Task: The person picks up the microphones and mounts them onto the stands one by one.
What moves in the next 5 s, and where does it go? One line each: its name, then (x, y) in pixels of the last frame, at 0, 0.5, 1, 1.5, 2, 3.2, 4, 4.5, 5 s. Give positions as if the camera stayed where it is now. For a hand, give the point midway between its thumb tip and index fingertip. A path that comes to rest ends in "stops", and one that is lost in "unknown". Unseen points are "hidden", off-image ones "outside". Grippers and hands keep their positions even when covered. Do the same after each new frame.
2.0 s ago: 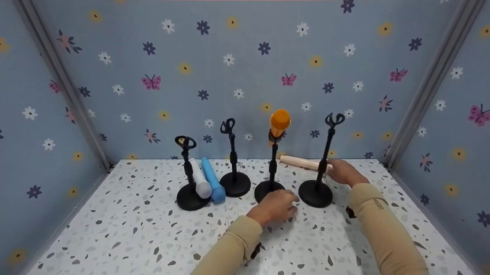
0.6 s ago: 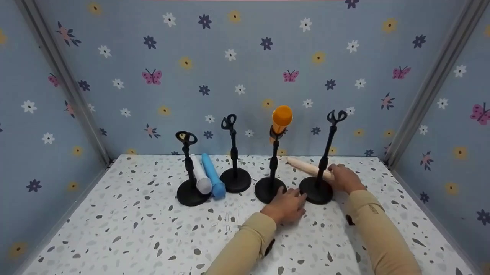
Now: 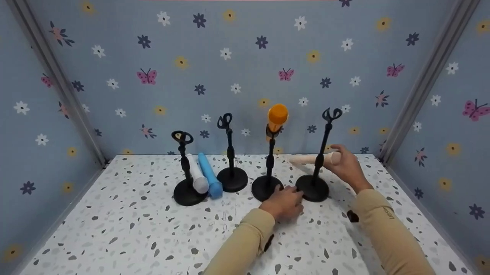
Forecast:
pale pink microphone: (315, 159) (334, 153) (334, 157) (331, 158) (336, 159) (329, 168) (309, 168) (298, 172) (295, 173)
black microphone stand: (319, 160) (319, 160) (319, 161) (319, 161) (320, 164) (285, 189) (262, 191) stops
left hand: (298, 195) (300, 192) (306, 182) (314, 175) (314, 178) (281, 202) (260, 205) stops
right hand: (320, 150) (325, 145) (322, 149) (317, 151) (321, 154) (313, 168) (293, 172) (284, 176) (282, 178)

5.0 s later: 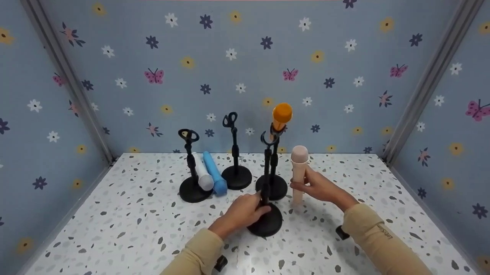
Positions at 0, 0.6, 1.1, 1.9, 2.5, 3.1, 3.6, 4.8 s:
pale pink microphone: (299, 171) (299, 172) (303, 161) (328, 138) (334, 134) (324, 127) (308, 116) (285, 121)
left hand: (264, 202) (263, 201) (265, 190) (268, 176) (268, 169) (268, 167) stops
right hand: (286, 176) (286, 176) (288, 168) (296, 142) (295, 138) (284, 131) (272, 123) (259, 131)

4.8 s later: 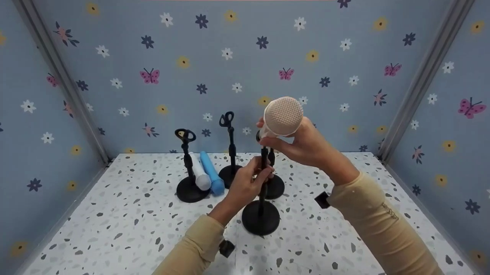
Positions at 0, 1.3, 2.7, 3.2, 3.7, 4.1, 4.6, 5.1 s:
pale pink microphone: (281, 120) (279, 125) (268, 134) stops
right hand: (255, 130) (262, 126) (254, 131) (254, 133) (255, 134) (258, 133) (282, 144) (272, 186)

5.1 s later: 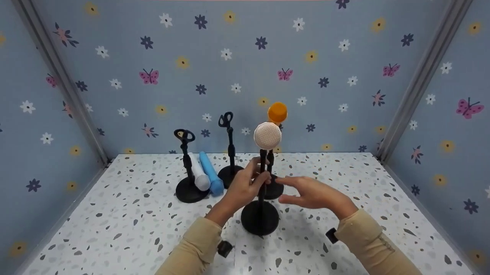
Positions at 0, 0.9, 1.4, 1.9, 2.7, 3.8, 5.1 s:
left hand: (264, 165) (264, 165) (264, 165) (265, 168) (263, 182) (264, 183) (263, 186)
right hand: (271, 186) (255, 209) stops

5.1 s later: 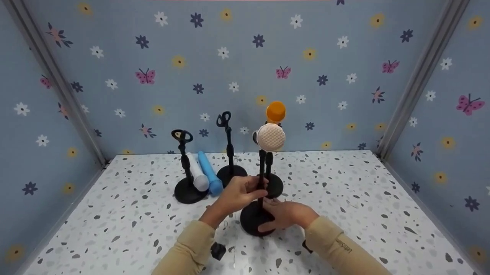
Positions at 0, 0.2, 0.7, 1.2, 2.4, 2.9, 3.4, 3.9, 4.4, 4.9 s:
pale pink microphone: (269, 137) (268, 136) (266, 137) (267, 138) (269, 141) (268, 146) stops
left hand: (262, 186) (263, 186) (263, 179) (265, 179) (261, 176) (261, 178) (260, 178) (262, 180) stops

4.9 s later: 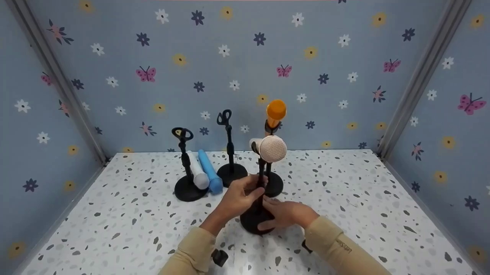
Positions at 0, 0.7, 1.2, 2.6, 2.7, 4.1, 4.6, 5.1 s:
left hand: (260, 182) (261, 183) (263, 184) (263, 187) (263, 187) (245, 213) stops

